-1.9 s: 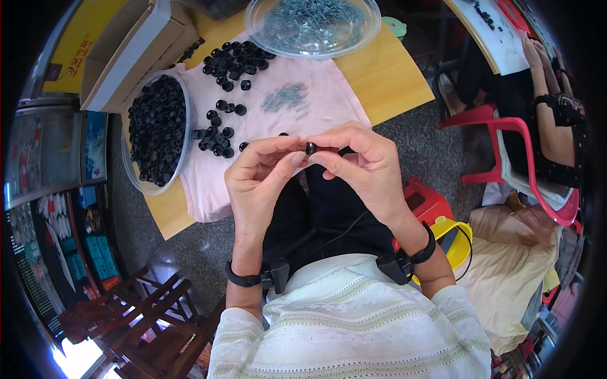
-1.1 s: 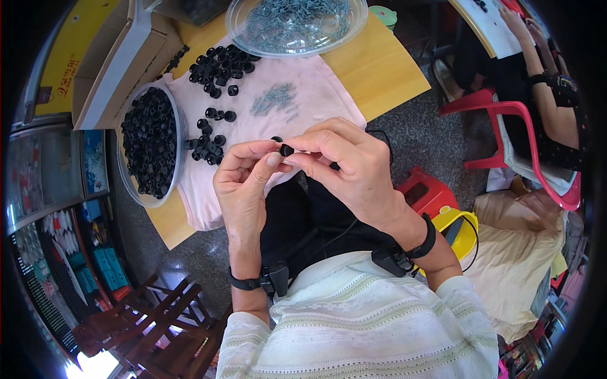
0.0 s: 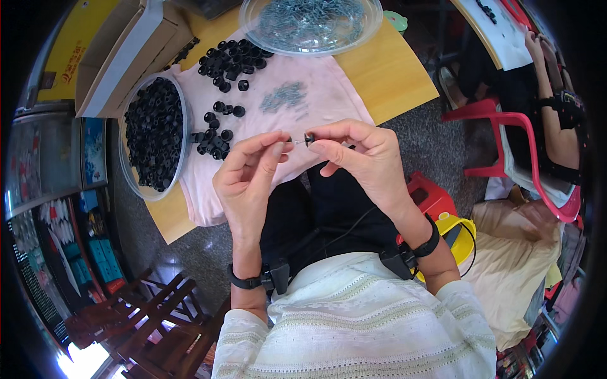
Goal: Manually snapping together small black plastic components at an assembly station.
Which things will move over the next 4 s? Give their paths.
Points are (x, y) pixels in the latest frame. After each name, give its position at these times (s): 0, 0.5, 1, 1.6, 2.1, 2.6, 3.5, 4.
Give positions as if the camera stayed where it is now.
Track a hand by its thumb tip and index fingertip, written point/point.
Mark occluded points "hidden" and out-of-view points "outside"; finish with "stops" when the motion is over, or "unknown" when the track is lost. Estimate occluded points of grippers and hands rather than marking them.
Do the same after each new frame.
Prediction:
black plastic insert: (309, 139) (339, 128) (340, 126) (319, 144) (311, 148) (320, 139) (298, 157) (297, 157)
small metal spring: (299, 142) (332, 126) (333, 125) (310, 147) (302, 151) (313, 142) (289, 157) hidden
black plastic cap: (287, 140) (284, 141) (285, 140) (293, 154) (284, 156) (289, 160) (280, 158) (284, 158)
left hand: (279, 149)/(278, 135) (283, 152)/(277, 134) (283, 154)/(275, 132) (299, 169)/(289, 137) (285, 169)/(276, 145) (289, 174)/(276, 152) (272, 169)/(265, 147) (277, 169)/(267, 146)
right hand: (319, 147)/(311, 133) (353, 126)/(333, 124) (356, 126)/(334, 121) (330, 151)/(317, 134) (324, 151)/(309, 139) (336, 139)/(315, 131) (309, 166)/(303, 148) (306, 171)/(305, 150)

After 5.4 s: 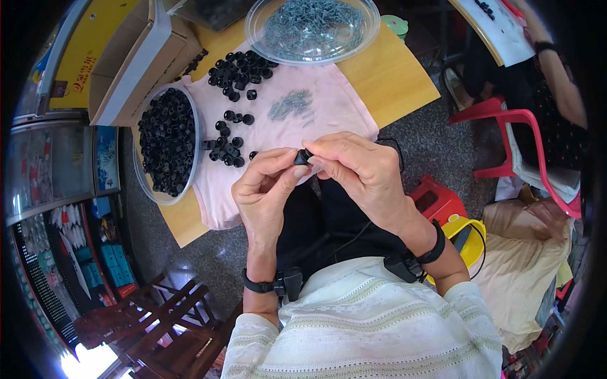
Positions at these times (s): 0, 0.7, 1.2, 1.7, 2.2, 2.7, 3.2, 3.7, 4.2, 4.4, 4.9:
black plastic cap: (301, 157) (299, 155) (303, 152) (303, 145) hidden hidden hidden hidden hidden hidden hidden
black plastic insert: hidden hidden hidden hidden hidden hidden hidden (259, 138) (258, 137) (261, 139) (276, 135)
left hand: (299, 172)/(292, 155) (298, 168)/(292, 151) (301, 167)/(294, 152) (305, 160)/(295, 152) (222, 176)/(215, 167) (236, 172)/(224, 154) (232, 173)/(223, 144) (238, 169)/(232, 139) (238, 172)/(230, 148) (250, 163)/(242, 145) (257, 150)/(255, 134)
right hand: (320, 164)/(314, 147) (320, 164)/(314, 145) (318, 165)/(312, 141) (316, 157)/(310, 136) outside (258, 55)/(255, 39) (279, 170)/(270, 147) (266, 144)/(259, 134) (267, 146)/(263, 133) (269, 145)/(265, 133) (282, 145)/(281, 129)

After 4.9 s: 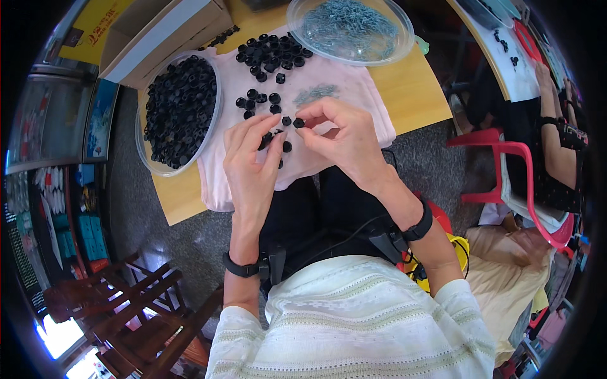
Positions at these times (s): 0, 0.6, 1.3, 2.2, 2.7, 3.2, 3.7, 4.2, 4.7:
black plastic insert: (299, 123) (325, 126) (354, 131) (338, 140) (329, 145) (330, 148) (334, 149) (328, 150) (333, 147)
left hand: (275, 135)/(277, 118) (315, 156)/(308, 140) (327, 124)/(328, 117) (315, 142)/(314, 130) (310, 151)/(305, 144) (315, 159)/(314, 151) (320, 158)/(320, 157) (313, 160)/(316, 152) (283, 147)/(283, 135)
right hand: (303, 134)/(305, 118) (330, 160)/(327, 145) (359, 141)/(356, 128) (354, 145)/(338, 138) (344, 148)/(328, 145) (343, 152)/(329, 145) (349, 153)/(332, 146) (339, 157)/(328, 147) (343, 153)/(333, 144)

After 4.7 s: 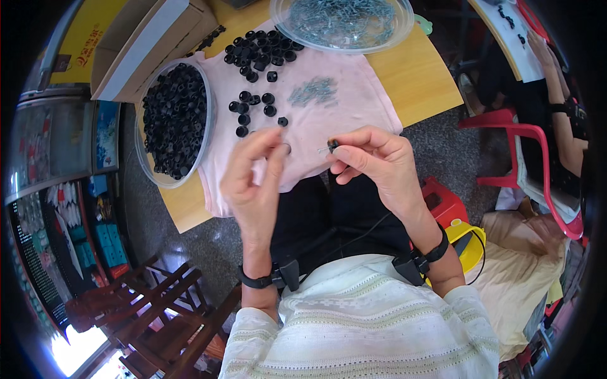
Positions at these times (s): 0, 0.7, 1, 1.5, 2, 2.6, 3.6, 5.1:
black plastic insert: (333, 145) (330, 148) (330, 162) (344, 147) (337, 149) (319, 149) (321, 150) (325, 143)
small metal spring: (322, 149) (321, 150) (320, 167) (334, 152) (326, 155) (310, 152) hidden hidden
black plastic cap: (285, 149) (291, 147) (311, 151) (318, 151) (316, 150) (292, 154) (304, 151) (313, 146)
left hand: (280, 149)/(278, 136) (288, 156)/(284, 140) (313, 163)/(310, 138) (316, 164)/(306, 140) (315, 163)/(308, 141) (286, 163)/(282, 147) (301, 161)/(293, 140) (309, 158)/(301, 138)
right hand: (344, 150)/(333, 141) (339, 156)/(332, 142) (341, 168)/(331, 148) (357, 151)/(342, 136) (349, 154)/(339, 139) (329, 164)/(323, 148) (327, 162)/(330, 149) (336, 157)/(332, 136)

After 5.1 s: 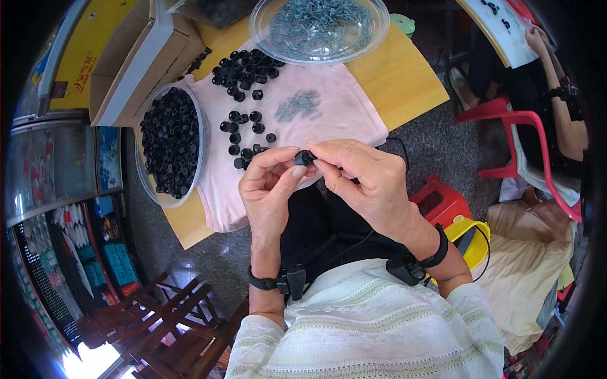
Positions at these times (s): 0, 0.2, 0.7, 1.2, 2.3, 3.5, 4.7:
black plastic cap: (303, 158) (304, 158) (310, 150) (306, 147) (307, 150) (309, 141) hidden
left hand: (299, 170)/(290, 152) (301, 170)/(291, 151) (308, 164)/(297, 149) (306, 161)/(294, 153) (307, 164)/(297, 150) (300, 153)/(296, 146) (278, 147)/(270, 136)
right hand: (324, 168)/(317, 148) (325, 167)/(318, 147) (327, 162)/(321, 139) (321, 157)/(315, 133) (326, 157)/(319, 137) (322, 149)/(316, 126) (308, 132)/(306, 122)

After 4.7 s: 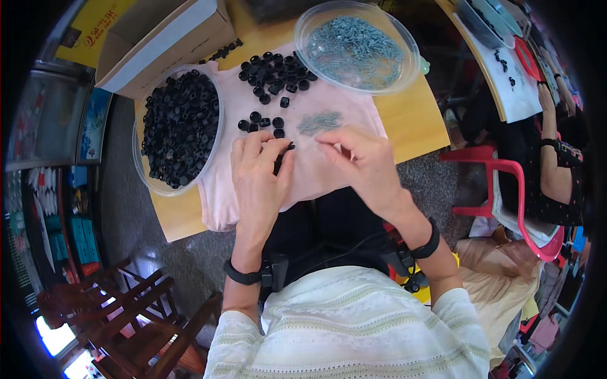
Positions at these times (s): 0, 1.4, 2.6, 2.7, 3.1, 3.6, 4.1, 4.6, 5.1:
black plastic insert: (290, 146) (348, 147) (335, 176) (332, 175) (330, 171) (322, 169) (317, 162) (319, 155) (320, 154)
small metal spring: hidden hidden (331, 179) (328, 179) (324, 173) (317, 170) (310, 163) (312, 157) (312, 157)
left hand: (289, 156)/(284, 144) (295, 140)/(296, 134) (320, 186)/(325, 175) (317, 186)/(322, 176) (313, 177)/(312, 168) (306, 171)/(304, 163) (269, 160)/(270, 147) (264, 161)/(262, 145) (269, 158)/(266, 145)
right hand: (326, 149)/(326, 139) (361, 148)/(345, 142) (349, 180)/(339, 179) (346, 181)/(337, 178) (338, 181)/(337, 168) (331, 183)/(334, 163) (326, 173)/(326, 159) (324, 164)/(326, 155) (324, 164)/(326, 154)

